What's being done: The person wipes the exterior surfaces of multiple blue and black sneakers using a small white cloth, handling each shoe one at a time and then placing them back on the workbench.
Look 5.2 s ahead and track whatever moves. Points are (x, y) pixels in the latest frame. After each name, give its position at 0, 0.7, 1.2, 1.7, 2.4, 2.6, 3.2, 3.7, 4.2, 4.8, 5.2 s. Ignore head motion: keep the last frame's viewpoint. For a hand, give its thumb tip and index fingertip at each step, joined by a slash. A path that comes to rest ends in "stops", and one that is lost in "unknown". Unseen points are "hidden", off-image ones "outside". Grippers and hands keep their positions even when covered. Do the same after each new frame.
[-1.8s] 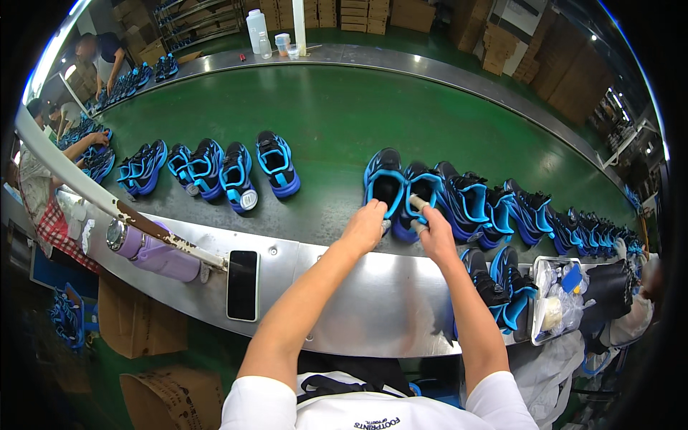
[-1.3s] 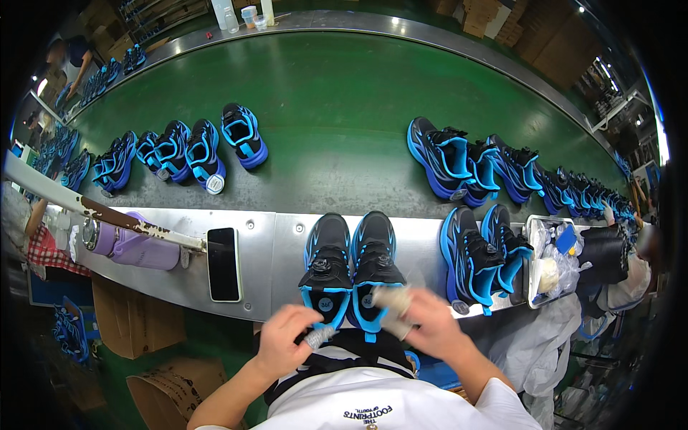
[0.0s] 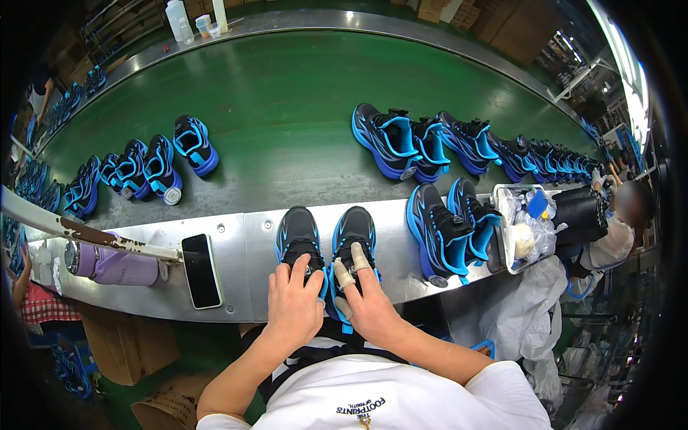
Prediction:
black and blue sneaker: (354, 258) (383, 281) (382, 275) (388, 265) (382, 272) (386, 272) (400, 257) (402, 250) (400, 245) stops
left hand: (310, 303)/(320, 277) (323, 291)/(329, 276) (330, 293)/(339, 272) (335, 282)/(339, 255) (376, 310)/(381, 303) (393, 300)/(394, 298) (404, 287)/(408, 283) (408, 280)/(411, 280) (406, 276)/(409, 275) stops
right hand: (339, 301)/(336, 266) (380, 294)/(370, 274) (383, 290)/(376, 272) (382, 284)/(374, 265) (378, 281)/(371, 254) (390, 284)/(383, 265) (402, 271)/(391, 254) (405, 269)/(394, 250) (404, 263)/(392, 245) (398, 260)/(388, 244) (397, 260)/(386, 242)

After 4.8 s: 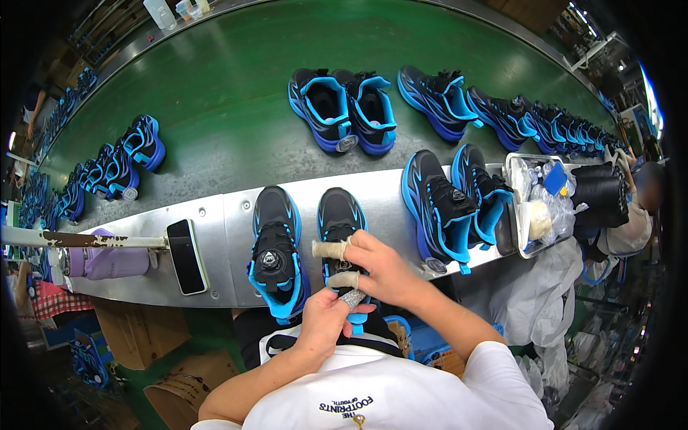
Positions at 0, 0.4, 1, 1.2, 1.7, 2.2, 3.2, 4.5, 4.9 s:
black and blue sneaker: (342, 252) (343, 250) (365, 253) (385, 250) (389, 235) (371, 238) (300, 275) (319, 264) (319, 264)
left hand: (352, 295)/(362, 290) (351, 295)/(361, 291) (344, 299)/(355, 291) (380, 266)/(367, 253) (397, 260)/(380, 247) (361, 256)/(377, 232) (216, 278)/(213, 255) (239, 254)/(237, 223) (261, 337)/(271, 303)
right hand: (343, 278)/(327, 255) (341, 277)/(323, 253) (377, 270)/(375, 217) (374, 283)/(377, 226) (389, 265)/(388, 209) (387, 253)/(379, 207) (274, 282)/(274, 239) (222, 185)/(224, 171) (221, 192)/(225, 178)

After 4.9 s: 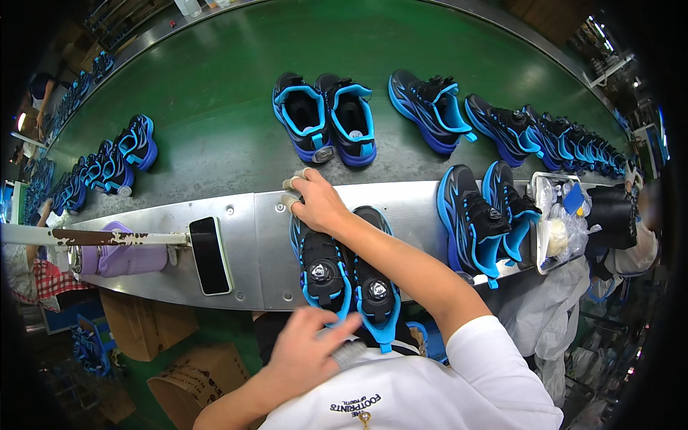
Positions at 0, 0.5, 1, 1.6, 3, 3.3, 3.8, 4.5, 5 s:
black and blue sneaker: (321, 267) (319, 257) (138, 159) stops
black and blue sneaker: (375, 279) (374, 286) (197, 114) (176, 147) stops
black and blue sneaker: (301, 117) (301, 117) (301, 117) (298, 242) (290, 252) (292, 253) (292, 249) stops
black and blue sneaker: (348, 119) (348, 119) (348, 119) (316, 250) (303, 350) (317, 351) (308, 344) (307, 296) (307, 294)
left hand: (341, 349)/(360, 318) (345, 358)/(353, 336) (217, 152)/(218, 121) (259, 333)/(267, 317) (280, 373)/(268, 338) (261, 360)/(271, 337) (261, 326)/(260, 305) (267, 293)/(267, 268) (321, 346)/(329, 342)
right hand: (287, 200)/(288, 185) (391, 271)/(387, 266) (362, 181)/(352, 147) (334, 340)/(317, 313) (308, 400)/(292, 365) (318, 389)/(312, 379) (323, 376)/(317, 322) (310, 319)/(291, 298) (310, 322)/(279, 302)

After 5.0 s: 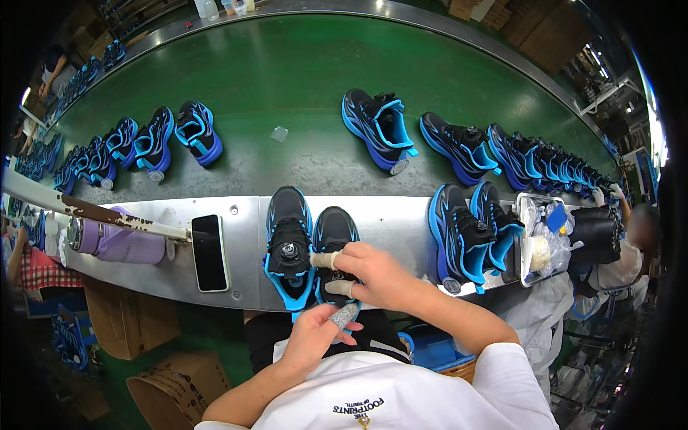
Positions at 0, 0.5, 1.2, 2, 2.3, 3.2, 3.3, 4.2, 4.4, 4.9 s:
black and blue sneaker: (337, 263) (351, 267) (358, 262) (352, 261) (358, 264) (365, 268) (366, 267) (363, 276) (366, 276) (358, 271)
left hand: (346, 314)/(351, 312) (364, 315)/(373, 307) (379, 298)/(388, 293) (371, 299)/(380, 291) (377, 301)/(384, 293) (385, 293)/(389, 289) (386, 291)/(390, 286) (393, 315)/(398, 310) (401, 313)/(406, 308) (392, 313)/(396, 308)
right hand: (339, 287)/(315, 266) (360, 301)/(346, 275) (377, 286)/(365, 261) (370, 282)/(355, 259) (370, 279)/(351, 263) (391, 280)/(372, 269) (390, 280)/(373, 266) (397, 304)/(382, 278) (407, 302)/(388, 280) (386, 294)/(381, 269)

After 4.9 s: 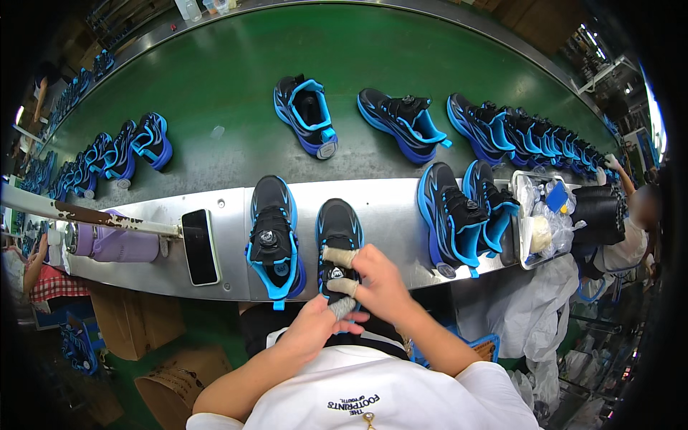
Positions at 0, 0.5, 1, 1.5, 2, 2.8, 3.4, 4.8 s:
black and blue sneaker: (273, 236) (276, 233) (268, 245) (244, 251) (257, 232) (253, 234) (250, 235) (131, 150)
black and blue sneaker: (339, 258) (332, 272) (332, 272) (332, 272) (332, 272) (332, 272) (320, 262) (160, 139)
black and blue sneaker: (304, 115) (304, 115) (304, 115) (304, 115) (304, 115) (304, 115) (304, 115) (244, 117)
black and blue sneaker: (401, 125) (401, 125) (401, 125) (401, 125) (401, 125) (401, 125) (401, 125) (257, 109)
left hand: (346, 304)/(354, 298) (249, 221)/(258, 204) (182, 244)/(191, 221) (142, 256)/(143, 230) (194, 218)/(199, 196) (192, 215)/(195, 200) (230, 319)/(235, 296) (163, 153)/(165, 138)
right hand: (337, 282)/(331, 253) (242, 163)/(244, 146) (191, 168)/(192, 159) (155, 182)/(156, 175) (197, 160)/(199, 155) (190, 164)/(191, 158) (215, 165)/(215, 158) (291, 147)/(258, 94)

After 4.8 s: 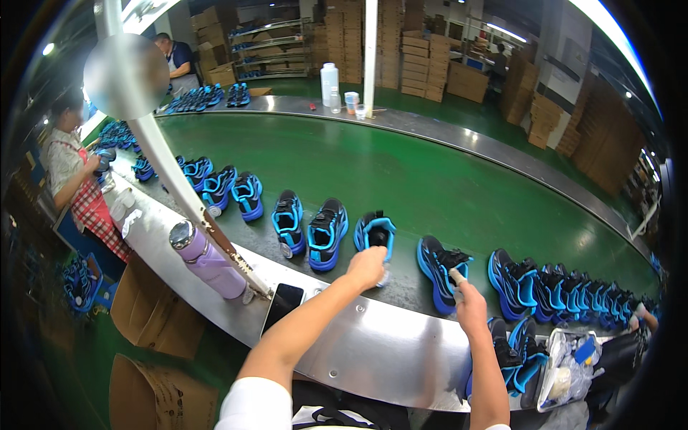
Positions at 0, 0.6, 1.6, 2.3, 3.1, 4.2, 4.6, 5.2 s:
black and blue sneaker: (374, 239) (351, 353) (371, 340) (386, 321) (404, 315) (379, 334) (379, 326) (379, 326)
black and blue sneaker: (443, 273) (394, 346) (407, 335) (424, 319) (429, 319) (429, 329) (427, 320) (425, 315)
left hand: (382, 269)/(382, 260) (349, 375)/(357, 356) (371, 371)/(386, 360) (389, 347)/(401, 329) (420, 336)/(436, 327) (394, 349)/(401, 347) (410, 357)/(420, 347) (424, 340)/(428, 338)
right hand: (456, 295)/(453, 273) (417, 379)/(413, 350) (413, 359)/(407, 331) (419, 336)/(426, 305) (431, 343)/(446, 318) (427, 341)/(421, 331) (426, 333)/(420, 317) (424, 325)/(418, 308)

